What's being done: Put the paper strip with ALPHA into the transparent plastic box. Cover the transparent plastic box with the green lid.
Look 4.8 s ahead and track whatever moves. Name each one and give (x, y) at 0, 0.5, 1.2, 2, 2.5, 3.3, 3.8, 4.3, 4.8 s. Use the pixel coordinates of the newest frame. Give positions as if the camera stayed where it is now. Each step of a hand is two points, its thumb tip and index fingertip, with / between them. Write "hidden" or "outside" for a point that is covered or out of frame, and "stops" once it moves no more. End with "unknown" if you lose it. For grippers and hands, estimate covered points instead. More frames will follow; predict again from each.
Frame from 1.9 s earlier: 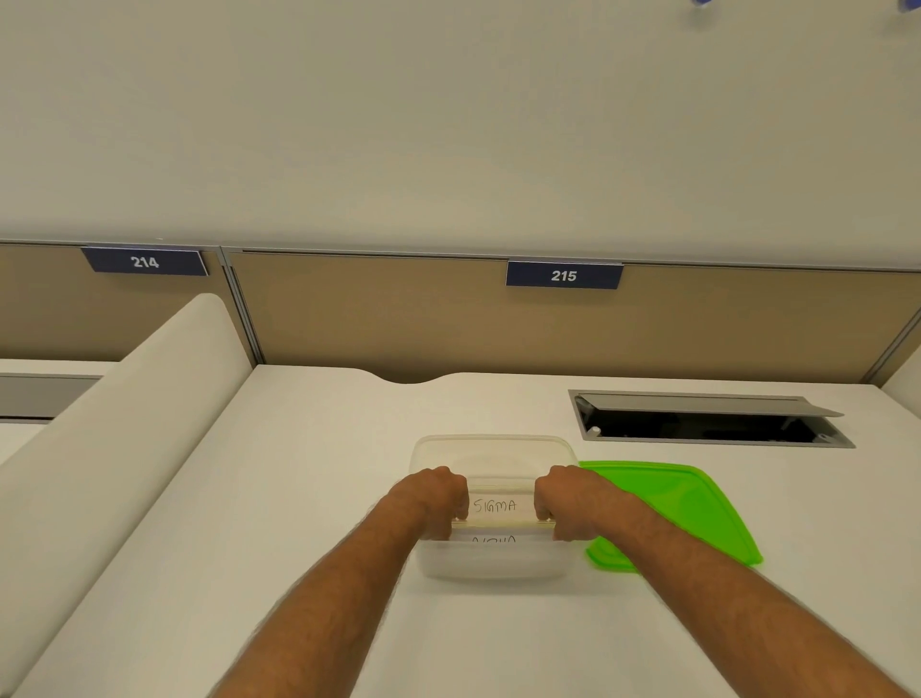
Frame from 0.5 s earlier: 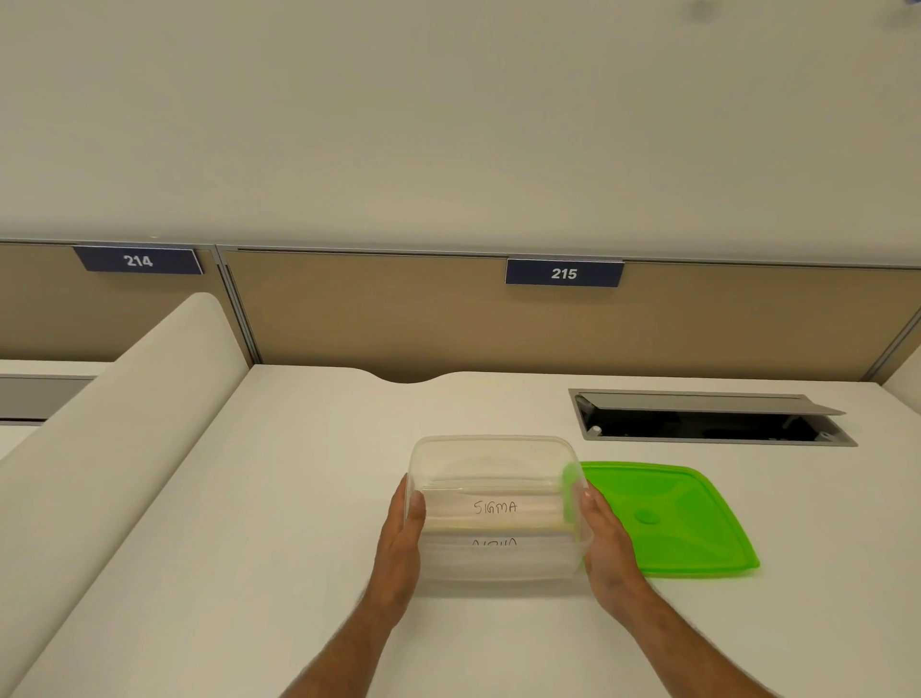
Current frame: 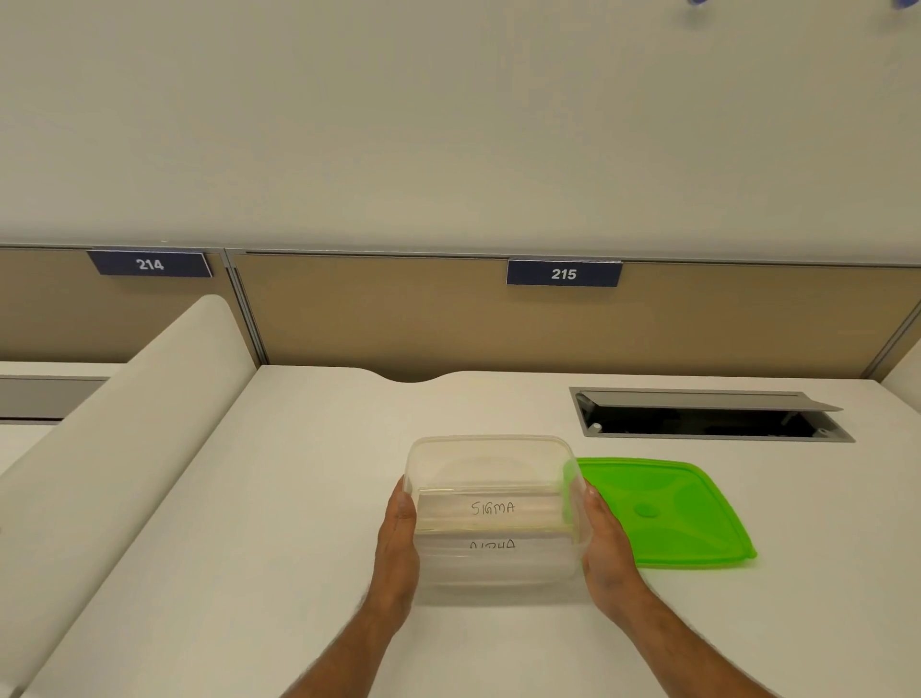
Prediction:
transparent plastic box: (495, 511) (496, 571) (497, 658) (498, 696) outside (494, 672) stops
paper strip labeled SIGMA: (494, 508) (494, 560) (496, 640) (495, 675) stops
left hand: (407, 487)/(422, 469) (399, 548)/(413, 516) (383, 633)/(399, 593) (377, 673)/(398, 626) (390, 673)/(403, 635) (613, 616)/(558, 516) (685, 598)/(640, 508) (620, 565)/(620, 540) (609, 546)/(613, 538)
right hand: (585, 492)/(568, 477) (597, 548)/(586, 525) (614, 633)/(598, 598) (623, 669)/(607, 635) (624, 675)/(615, 626) (707, 625)/(720, 552) (770, 604)/(784, 544) (746, 574)/(734, 522) (765, 591)/(746, 575)

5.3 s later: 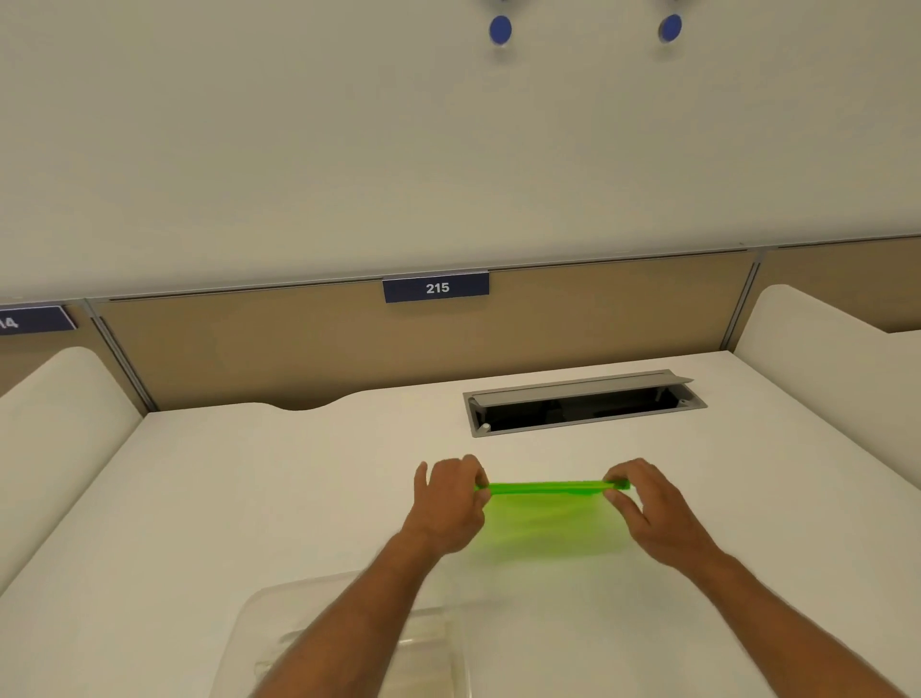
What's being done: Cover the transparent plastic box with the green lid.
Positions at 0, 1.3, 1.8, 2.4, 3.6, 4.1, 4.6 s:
green plastic lid: (553, 491) (447, 569) (372, 477) (366, 539) (358, 649) (362, 654) (364, 646)
left hand: (480, 485)/(478, 480) (350, 516)/(353, 509) (335, 570)/(325, 536) (235, 527)/(258, 539) (236, 582)/(246, 590) (247, 587)/(253, 592) (249, 576)/(249, 611)
right hand: (612, 493)/(609, 485) (499, 491)/(512, 479) (426, 540)/(465, 508) (446, 537)/(445, 520) (432, 579)/(445, 575) (434, 583)/(447, 574) (438, 564)/(436, 587)

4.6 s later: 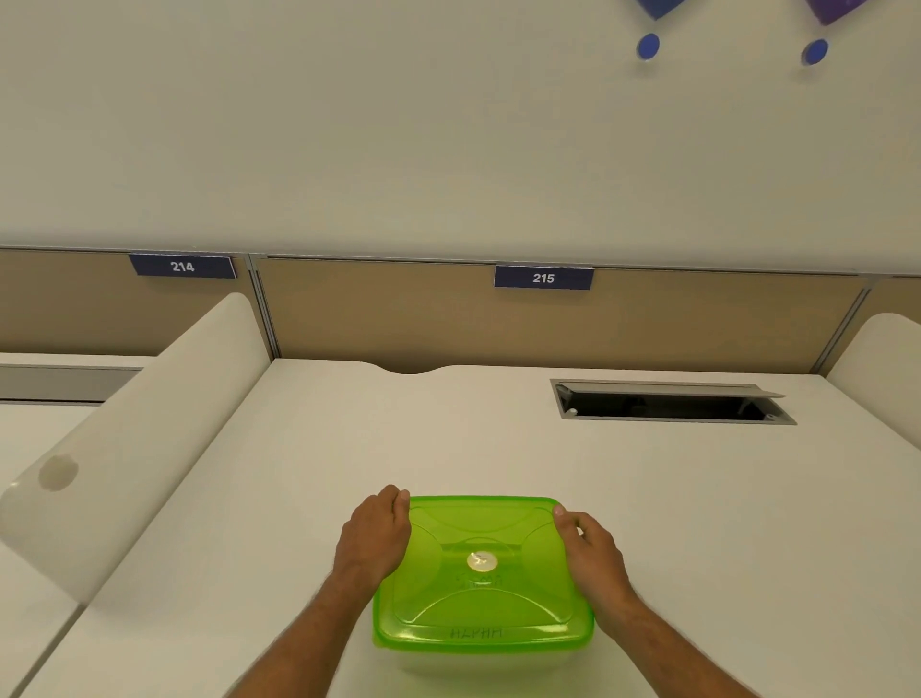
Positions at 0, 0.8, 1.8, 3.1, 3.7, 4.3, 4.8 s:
left hand: (400, 490)/(399, 517) (402, 490)/(400, 515) (402, 488)/(396, 511) (418, 469)/(402, 504) (406, 549)/(376, 574) (405, 632)/(367, 611) (401, 629)/(366, 612)
right hand: (557, 507)/(552, 527) (553, 511)/(553, 532) (543, 482)/(552, 508) (545, 474)/(551, 507) (541, 569)/(578, 606) (560, 648)/(593, 676) (560, 647)/(592, 675)

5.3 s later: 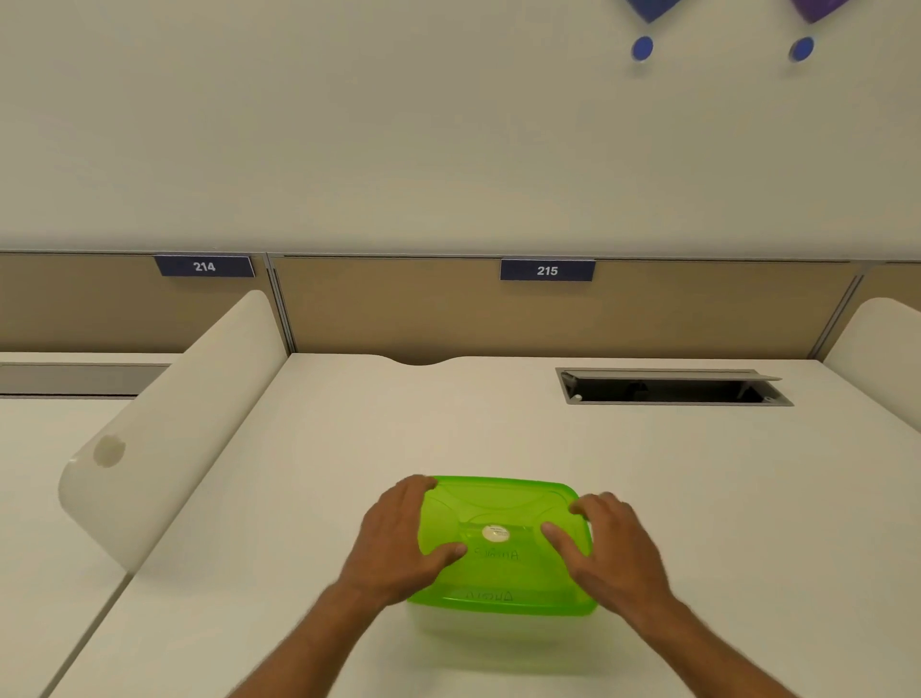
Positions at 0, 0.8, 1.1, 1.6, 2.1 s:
left hand: (467, 544)/(436, 477) (484, 537)/(470, 486) stops
right hand: (537, 532)/(564, 511) (490, 547)/(510, 488) stops

